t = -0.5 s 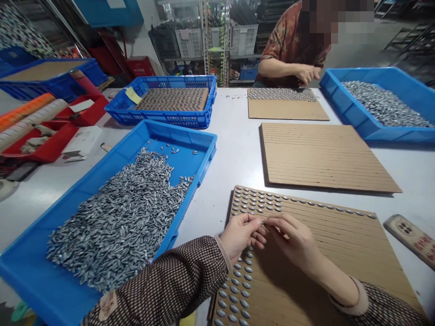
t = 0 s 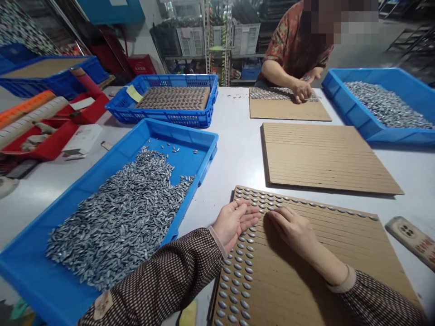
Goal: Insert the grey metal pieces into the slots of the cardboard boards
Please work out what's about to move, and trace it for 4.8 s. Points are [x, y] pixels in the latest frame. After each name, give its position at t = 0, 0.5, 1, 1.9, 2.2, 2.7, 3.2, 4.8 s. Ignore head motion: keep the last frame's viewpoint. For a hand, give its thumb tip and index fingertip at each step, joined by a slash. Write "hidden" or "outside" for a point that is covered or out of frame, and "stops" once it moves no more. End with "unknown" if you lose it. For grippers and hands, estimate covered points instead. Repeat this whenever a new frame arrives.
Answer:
left hand: [247, 205]/[248, 204] [252, 206]/[255, 215] [254, 213]/[260, 211] [256, 215]/[257, 211] [264, 219]/[261, 220] [264, 223]/[258, 221] [233, 203]/[232, 193] [237, 192]/[238, 193]
right hand: [275, 219]/[269, 216] [273, 218]/[269, 215] [261, 220]/[253, 216] [286, 220]/[278, 217] [285, 219]/[279, 217] [268, 230]/[261, 222] [270, 223]/[262, 219] [275, 224]/[267, 220]

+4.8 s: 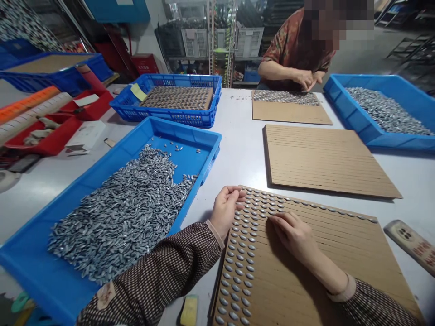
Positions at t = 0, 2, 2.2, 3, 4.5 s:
handful of grey metal pieces: hidden hidden [126, 192] [172, 229] [257, 257]
left hand: [239, 191]/[240, 191] [130, 172]/[133, 173] [122, 179]/[132, 180] [173, 208]/[179, 212] [264, 244]/[266, 241]

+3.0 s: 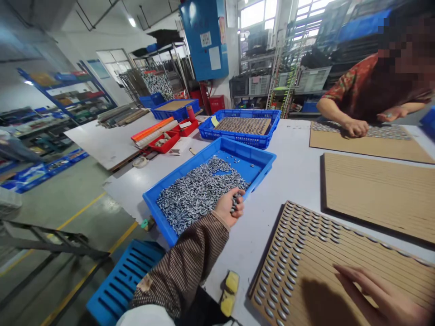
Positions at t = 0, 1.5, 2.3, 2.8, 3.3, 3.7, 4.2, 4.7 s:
handful of grey metal pieces: [236, 203] [302, 253] [303, 249] [305, 257] [286, 244] [292, 252] [291, 250] [289, 247]
left hand: [239, 189]/[242, 194] [310, 244]/[313, 245] [309, 238]/[315, 240] [312, 239]/[314, 240] [293, 230]/[297, 235] [304, 238]/[303, 239] [300, 237]/[300, 239] [301, 234]/[299, 237]
right hand: [337, 280]/[328, 265] [344, 247]/[335, 243] [332, 244]/[323, 240] [320, 245]/[315, 242] [319, 240]/[309, 235] stops

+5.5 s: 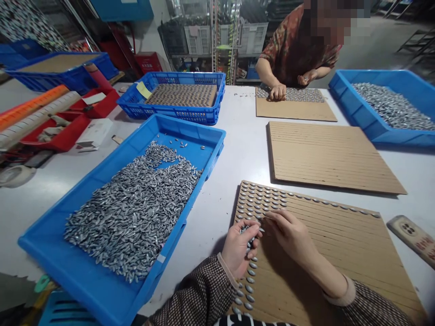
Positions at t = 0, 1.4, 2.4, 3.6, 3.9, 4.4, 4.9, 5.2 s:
handful of grey metal pieces: [249, 237] [254, 247] [255, 247] [259, 252] [258, 248] stops
left hand: [258, 226]/[255, 226] [261, 231]/[263, 228] [262, 228]/[261, 233] [265, 233]/[268, 237] [272, 239]/[267, 243] [263, 237]/[266, 234] [257, 236]/[263, 233] [261, 234]/[262, 235]
right hand: [271, 222]/[265, 218] [279, 226]/[273, 222] [289, 222]/[281, 221] [273, 243]/[267, 244] [279, 243]/[277, 244] [279, 239]/[270, 234] [276, 227]/[269, 224] [273, 225]/[267, 224]

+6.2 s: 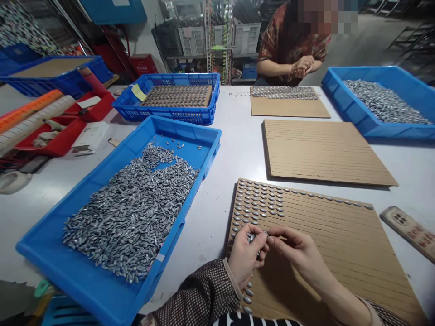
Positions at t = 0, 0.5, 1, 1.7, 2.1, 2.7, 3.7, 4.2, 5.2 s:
handful of grey metal pieces: [254, 241] [257, 250] [259, 251] [262, 253] [264, 257] [263, 254] [257, 245] [247, 245] [255, 253]
grey oval metal piece: [267, 235] [275, 219] [272, 217] [273, 217] [273, 217] [273, 217] [273, 217] hidden hidden
left hand: [266, 233]/[260, 235] [262, 235]/[264, 235] [269, 236]/[267, 236] [268, 237]/[267, 239] [271, 242]/[268, 240] [266, 241]/[265, 235] [274, 241]/[267, 242] [251, 228]/[257, 232] [261, 238]/[262, 233]
right hand: [271, 240]/[267, 237] [282, 227]/[274, 225] [280, 224]/[271, 219] [289, 236]/[283, 235] [289, 225]/[280, 222] [291, 226]/[282, 222] [279, 247]/[276, 251] [271, 228]/[262, 224] [273, 235]/[266, 235]

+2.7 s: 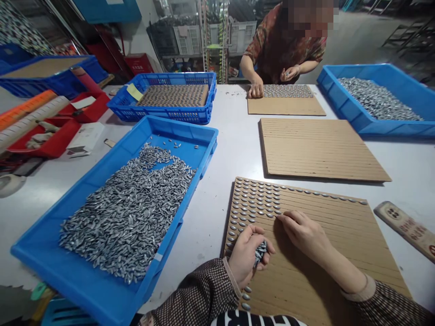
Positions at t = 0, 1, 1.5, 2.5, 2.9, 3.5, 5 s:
handful of grey metal pieces: [260, 252] [254, 242] [244, 243] [252, 251] [258, 254] [261, 257] [259, 252]
left hand: [263, 239]/[262, 233] [271, 239]/[264, 240] [248, 226]/[254, 230] [258, 235]/[259, 231] [267, 235]/[263, 240] [270, 246]/[267, 241] [266, 238]/[264, 237]
right hand: [288, 223]/[279, 220] [276, 244]/[273, 248] [268, 225]/[260, 221] [269, 232]/[263, 232] [273, 241]/[268, 242] [279, 227]/[271, 224] [274, 224]/[272, 226]

